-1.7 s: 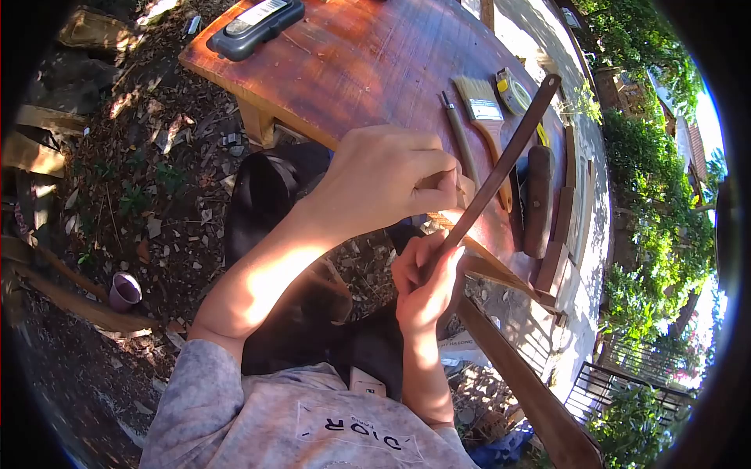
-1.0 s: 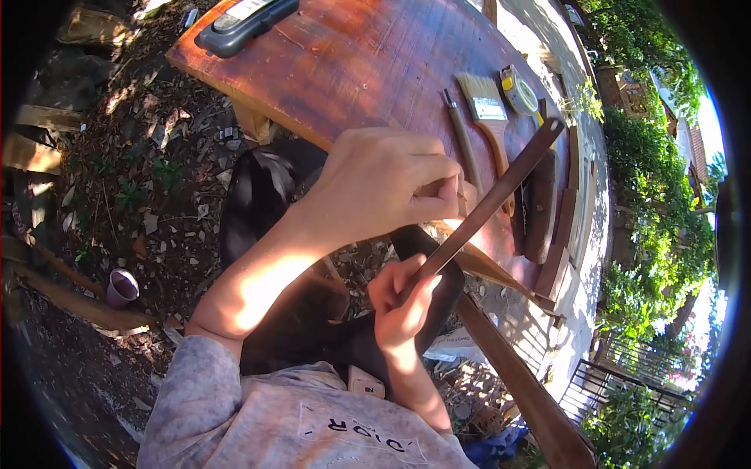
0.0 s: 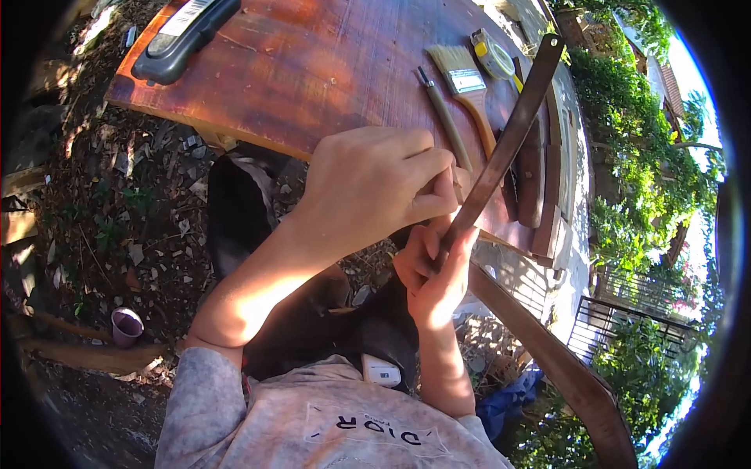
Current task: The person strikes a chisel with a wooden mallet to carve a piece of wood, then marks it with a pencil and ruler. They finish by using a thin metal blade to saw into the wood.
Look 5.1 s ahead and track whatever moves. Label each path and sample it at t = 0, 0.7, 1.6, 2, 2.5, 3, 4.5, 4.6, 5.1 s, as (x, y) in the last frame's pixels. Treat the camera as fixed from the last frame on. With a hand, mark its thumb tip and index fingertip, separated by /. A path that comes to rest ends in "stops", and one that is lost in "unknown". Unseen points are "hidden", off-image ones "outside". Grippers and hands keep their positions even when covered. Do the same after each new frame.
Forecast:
thin metal saw blade: (499, 162) (471, 194) (483, 181) (497, 159) (468, 207) (498, 164) (472, 189) (471, 188) (461, 182)
left hand: (432, 180)/(432, 171) (434, 164)/(441, 151) (438, 168)/(444, 161) (438, 170)/(444, 163) (445, 173)/(446, 164) (447, 172)/(448, 163) (450, 164)/(445, 149) (449, 162)/(443, 147) (464, 160)/(455, 150)
right hand: (478, 228)/(429, 255) (431, 273)/(386, 281) (437, 260)/(419, 260) (447, 232)/(429, 237) (422, 268)/(405, 267) (447, 234)/(423, 239) (443, 269)/(415, 284) (450, 268)/(420, 282) (444, 266)/(426, 271)

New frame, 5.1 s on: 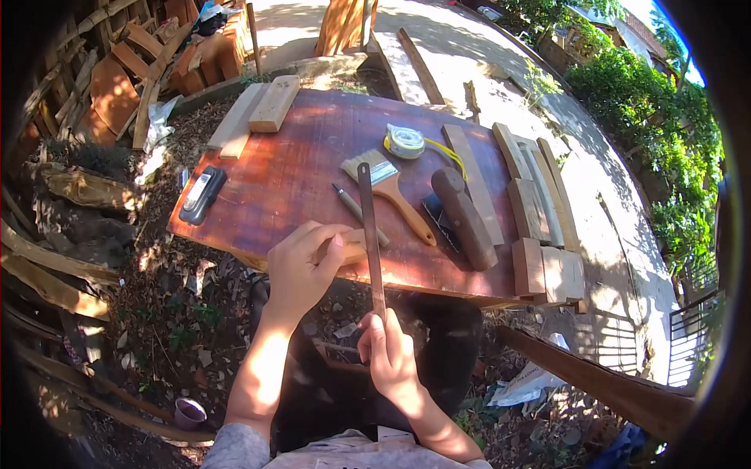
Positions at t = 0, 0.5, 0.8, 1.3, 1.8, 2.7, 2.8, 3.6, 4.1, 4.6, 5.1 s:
thin metal saw blade: (373, 252) (370, 248) (374, 249) (374, 249) (395, 246) (362, 215) (363, 214) (365, 222) (364, 228) (364, 229) (365, 235)
left hand: (339, 234)/(342, 230) (337, 237)/(342, 231) (336, 237)/(341, 231) (338, 237)/(342, 230) (350, 262)/(341, 231) (346, 271)/(341, 234) stops
right hand: (376, 320)/(366, 327) (379, 320)/(368, 324) (380, 320)/(360, 330) (385, 320)/(369, 325) (399, 323)/(375, 328) (371, 293)/(359, 301) (369, 295)/(359, 301) (365, 303)/(358, 304) (365, 308)/(361, 311) (370, 310)/(362, 314) (373, 313)/(363, 315)

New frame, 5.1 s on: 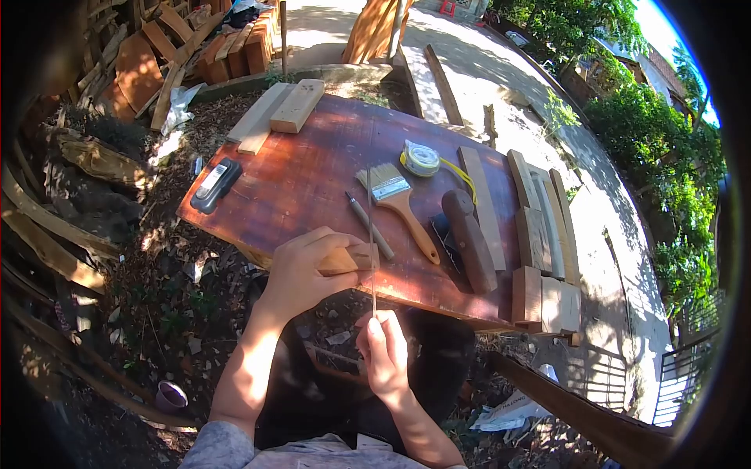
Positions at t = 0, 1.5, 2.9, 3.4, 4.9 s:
thin metal saw blade: (372, 246) (376, 234) (400, 222) (403, 220) (391, 309)
right hand: (370, 323)/(360, 324) (366, 315)/(356, 313) (371, 307)/(373, 288) (371, 308)/(375, 292) (383, 343)/(379, 352)

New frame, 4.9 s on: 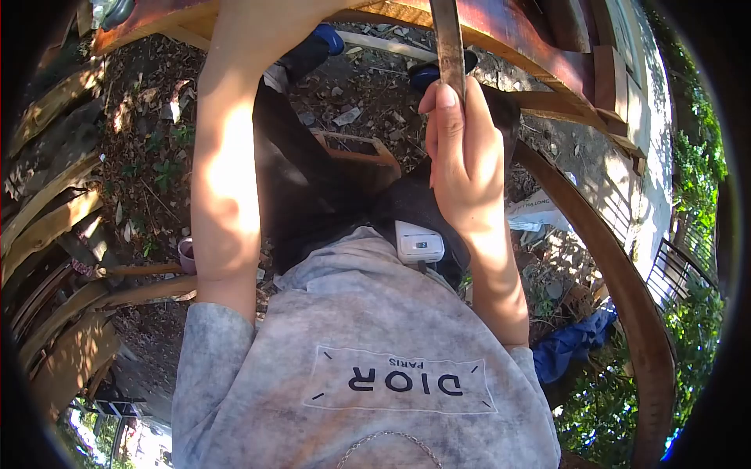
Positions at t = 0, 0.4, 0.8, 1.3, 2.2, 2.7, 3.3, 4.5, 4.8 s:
thin metal saw blade: (448, 35) outside outside outside outside outside outside outside outside
right hand: (439, 93)/(430, 109) (444, 76)/(432, 84) (437, 41)/(423, 44) (439, 29)/(435, 29) (456, 66)/(404, 93) (454, 60)/(407, 89) (456, 60)/(416, 93) (453, 75)/(413, 104) (453, 64)/(415, 98)

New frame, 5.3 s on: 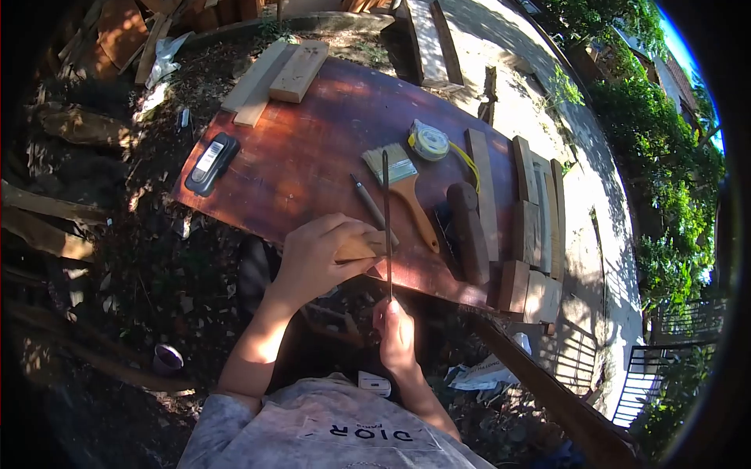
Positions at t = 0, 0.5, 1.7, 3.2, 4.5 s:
thin metal saw blade: (387, 231) (393, 228) (402, 260) (420, 235) (420, 245)
right hand: (392, 304)/(377, 321) (388, 304)/(374, 317) (385, 318)/(369, 327) (384, 298)/(368, 314) (388, 311)/(372, 317)

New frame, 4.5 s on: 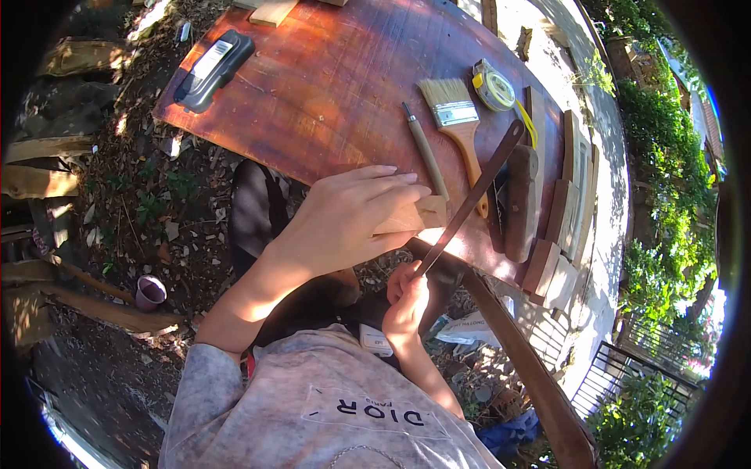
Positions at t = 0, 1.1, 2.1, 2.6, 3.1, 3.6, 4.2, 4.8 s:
thin metal saw blade: (467, 205) (484, 195) (487, 196) (467, 202) (453, 205) (459, 206) (448, 206) (444, 214)
left hand: (407, 233)/(420, 187) (411, 242)/(422, 196) (413, 240)/(422, 197) (412, 240)/(420, 196) (414, 241)/(422, 197) (417, 240)/(434, 201) stops
right hand: (421, 279)/(395, 278) (431, 271)/(402, 274) (438, 269)/(408, 274) (423, 278)/(394, 277) (414, 279)/(389, 282) (421, 281)/(395, 283) (411, 281)/(390, 282) (405, 284)/(385, 285)

